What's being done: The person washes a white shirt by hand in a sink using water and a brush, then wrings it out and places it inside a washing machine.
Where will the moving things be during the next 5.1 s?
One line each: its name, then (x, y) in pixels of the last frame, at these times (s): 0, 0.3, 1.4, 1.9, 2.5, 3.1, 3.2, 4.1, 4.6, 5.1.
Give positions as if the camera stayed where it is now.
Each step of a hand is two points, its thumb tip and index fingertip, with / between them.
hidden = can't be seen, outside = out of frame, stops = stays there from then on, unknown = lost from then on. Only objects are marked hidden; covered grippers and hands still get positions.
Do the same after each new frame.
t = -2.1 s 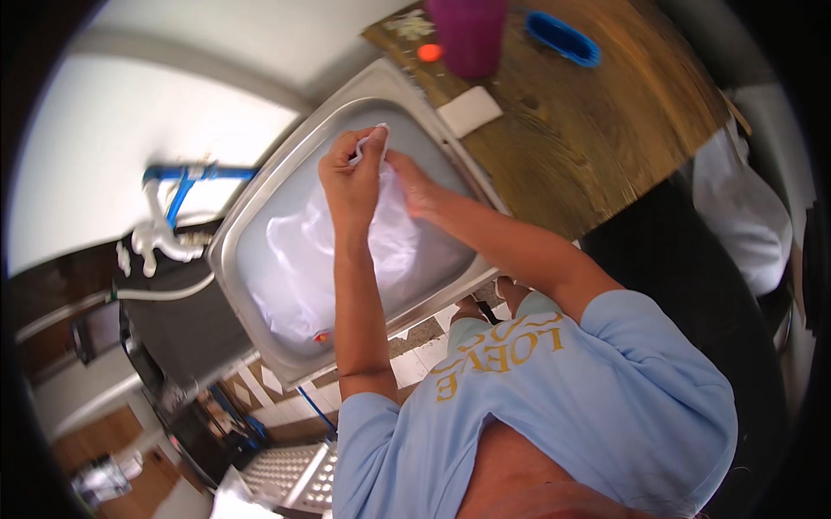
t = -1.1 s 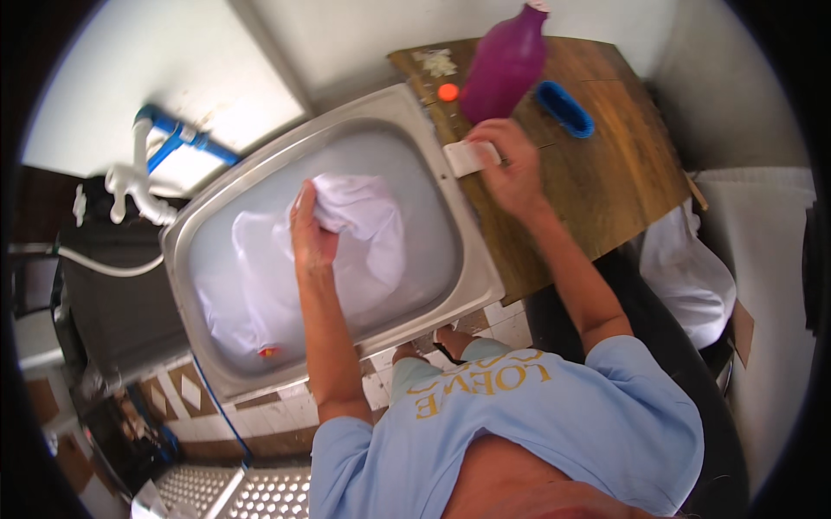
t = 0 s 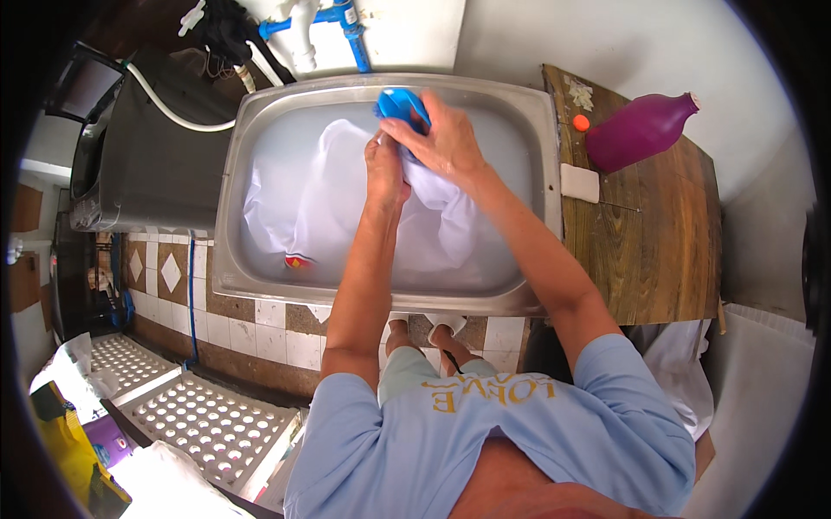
white shirt: (357, 201) (357, 198) (352, 200) (351, 201) (364, 198) (358, 198) (355, 196) (393, 197) (361, 195) (360, 198)
blue scrub brush: (403, 110) (414, 127) (423, 175) (424, 153) (416, 113) (442, 169) (464, 166) (485, 156) (480, 151) (434, 175)
left hand: (399, 119)/(408, 127) (400, 131)/(416, 130) (376, 127)/(392, 129) (388, 124)/(404, 127) (401, 123)/(418, 124) (393, 116)/(406, 117) (394, 110)/(409, 116) (411, 114)/(422, 121) (404, 106)/(415, 114) (393, 118)/(406, 126)
right hand: (391, 123)/(420, 116) (390, 114)/(422, 122) (402, 156)/(428, 163) (407, 136)/(434, 145) (397, 96)/(426, 111) (428, 157)/(438, 160) (463, 138)/(457, 147) (498, 120)/(471, 135) (484, 126)/(476, 133) (415, 156)/(440, 159)

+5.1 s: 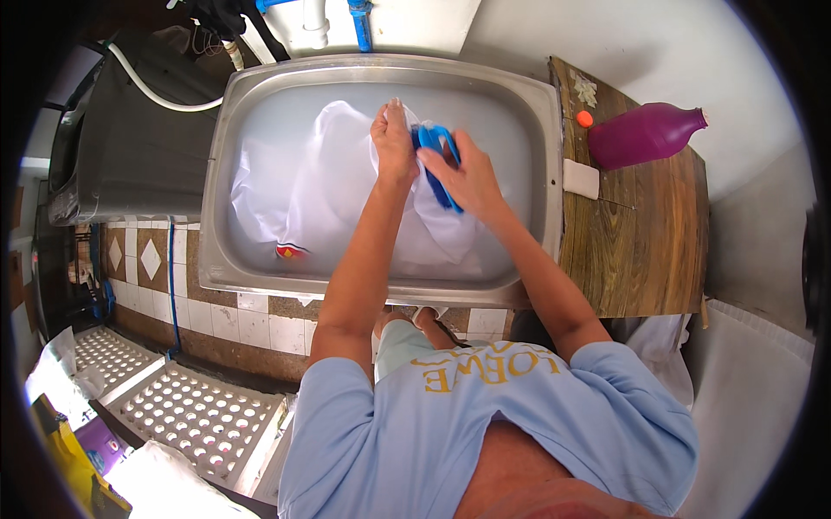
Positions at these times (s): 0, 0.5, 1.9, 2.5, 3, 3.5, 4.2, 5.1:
white shirt: (357, 184) (356, 186) (403, 192) (424, 195) (401, 192) (411, 188) (398, 196) (391, 184)
blue scrub brush: (439, 165) (441, 158) (587, 209) (640, 210) stops
left hand: (396, 101)/(410, 111) (399, 102)/(412, 112) (412, 101)/(420, 114) (447, 111)/(463, 121) (430, 121)/(422, 123) (440, 102)/(453, 110) (460, 102)/(454, 111) (506, 116)/(490, 128)
right hand: (422, 144)/(445, 148) (425, 142)/(448, 147) (575, 190)/(571, 189) (502, 127)/(485, 127) (468, 133)/(476, 133) (481, 119)/(460, 116) (483, 123)/(468, 125) (495, 126)/(481, 133)

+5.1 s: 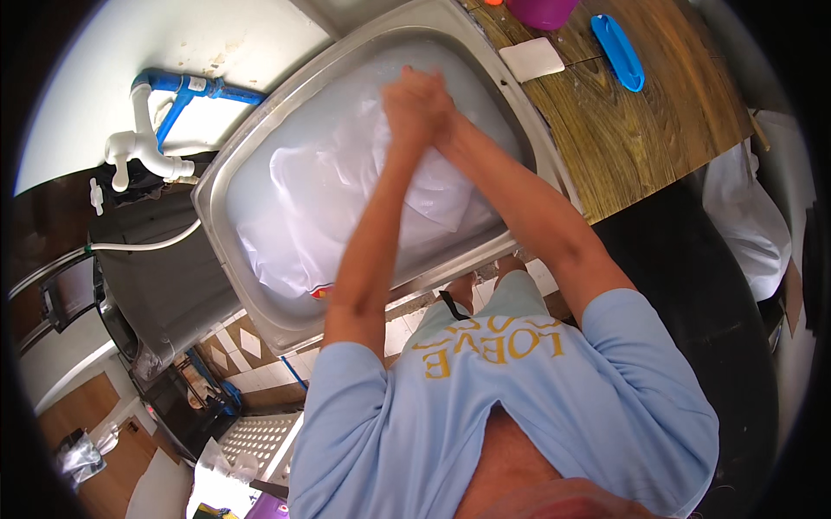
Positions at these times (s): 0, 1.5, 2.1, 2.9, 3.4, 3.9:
white shirt: (357, 192) (359, 191) (364, 182) (381, 187) (367, 182) (366, 179)
left hand: (407, 57)/(404, 78) (459, 86)/(453, 96) (362, 76)/(354, 108) (382, 55)/(379, 74) (348, 98)/(348, 116) (331, 78)/(351, 80)
right hand: (406, 73)/(397, 91) (400, 93)/(393, 90) (402, 46)/(390, 62) (389, 70)/(376, 80) (401, 76)/(409, 75) (384, 67)/(378, 76)

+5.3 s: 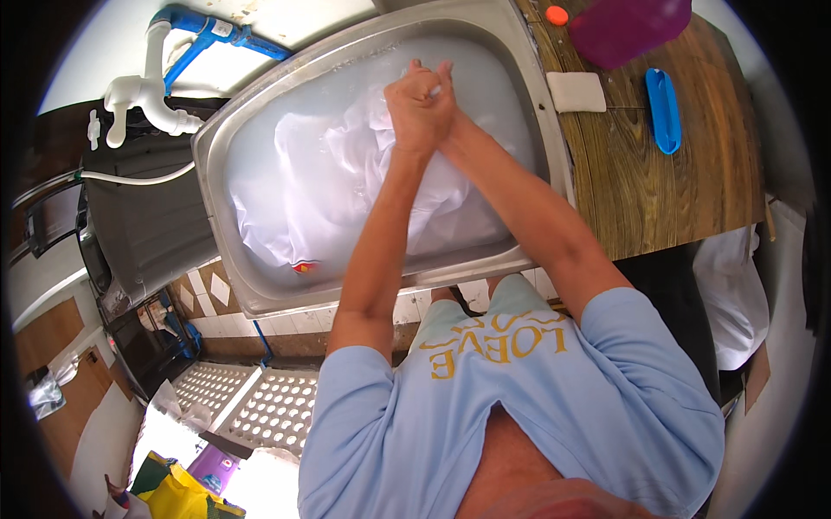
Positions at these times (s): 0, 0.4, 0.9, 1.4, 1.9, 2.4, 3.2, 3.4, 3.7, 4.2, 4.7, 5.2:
white shirt: (360, 175) (363, 178) (356, 179) (353, 175) (352, 181) (353, 182) (376, 169) (384, 156) (391, 147) (409, 168) (413, 176) (450, 181)
left hand: (429, 64)/(424, 77) (304, 95)/(323, 130) (318, 102)/(331, 117) (315, 98)/(329, 92) (318, 93)/(337, 89) (328, 94)/(347, 92) (508, 75)/(505, 65) (551, 118)/(557, 89) (544, 109)/(547, 97) (429, 41)/(412, 38) (480, 121)/(465, 110) (507, 211)/(485, 190)
right hand: (421, 61)/(397, 75) (410, 47)/(403, 66) (391, 54)/(404, 71) (379, 80)/(395, 67) (382, 78)/(404, 63) (382, 76)/(400, 62) (447, 99)/(421, 93) (443, 120)/(433, 108) (421, 127)/(426, 105) (399, 106)/(410, 78) (486, 137)/(533, 100) (491, 155)/(511, 113)

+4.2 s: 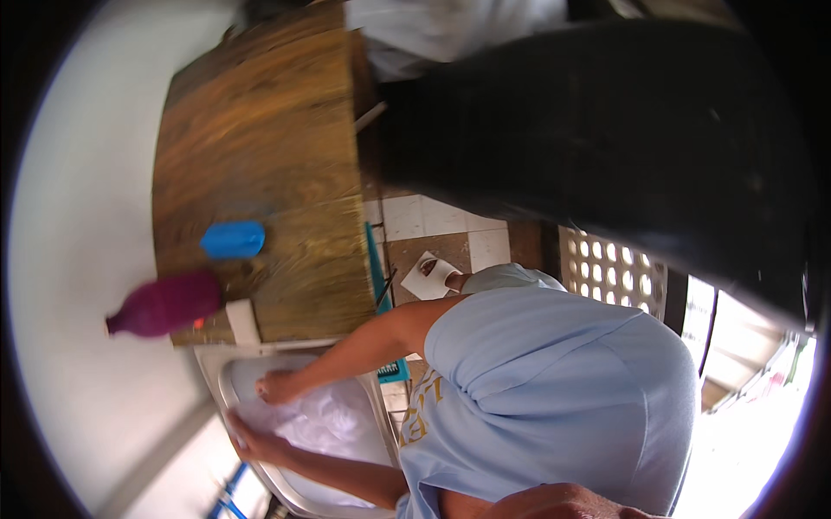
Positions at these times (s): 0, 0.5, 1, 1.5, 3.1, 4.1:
white shirt: (312, 426) (321, 419) (324, 400) (330, 418) hidden hidden
left hand: (230, 415)/(230, 413) (276, 387)/(274, 385) (329, 394)/(321, 394) (334, 431)/(328, 425) (333, 345)/(311, 353) (348, 338)/(328, 352)
right hand: (280, 406)/(262, 393) (292, 375)/(256, 355) (308, 363)/(273, 354) (319, 380)/(293, 382) (551, 403)/(552, 398) unknown

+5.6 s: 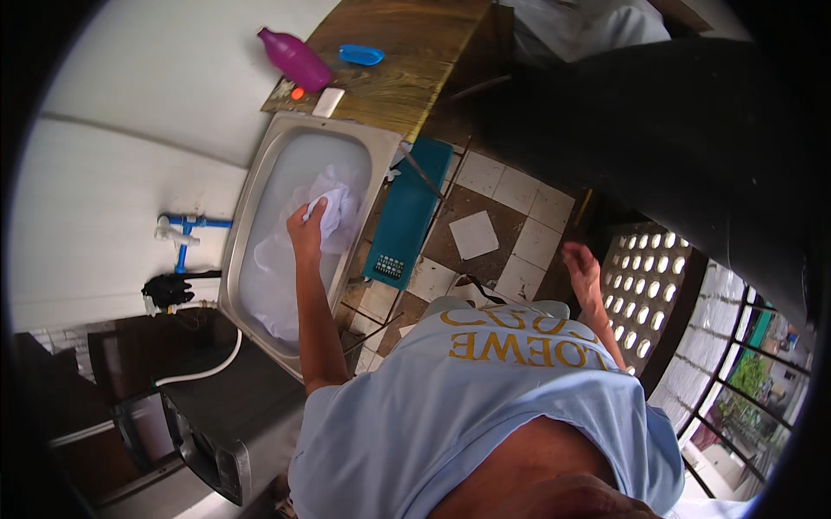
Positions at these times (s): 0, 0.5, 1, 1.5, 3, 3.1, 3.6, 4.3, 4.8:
white shirt: (318, 234) (297, 224) (301, 229) (309, 244) (329, 242) (332, 245) (299, 237) (305, 249) (303, 245)
left hand: (323, 201)/(323, 204) (269, 174)/(277, 175) (271, 177)/(275, 181) (310, 170)/(310, 173) (307, 185)/(308, 198) (308, 188)/(309, 200) (301, 153)/(298, 156) (288, 168)/(294, 177) (304, 163)/(308, 171)
right hand: (567, 255)/(567, 249) (316, 175)/(310, 173) (302, 160)/(302, 163) (296, 160)/(291, 178) (305, 171)/(316, 171) (304, 174)/(315, 173) (305, 156)/(301, 167) (297, 166)/(296, 179) (300, 162)/(298, 177)

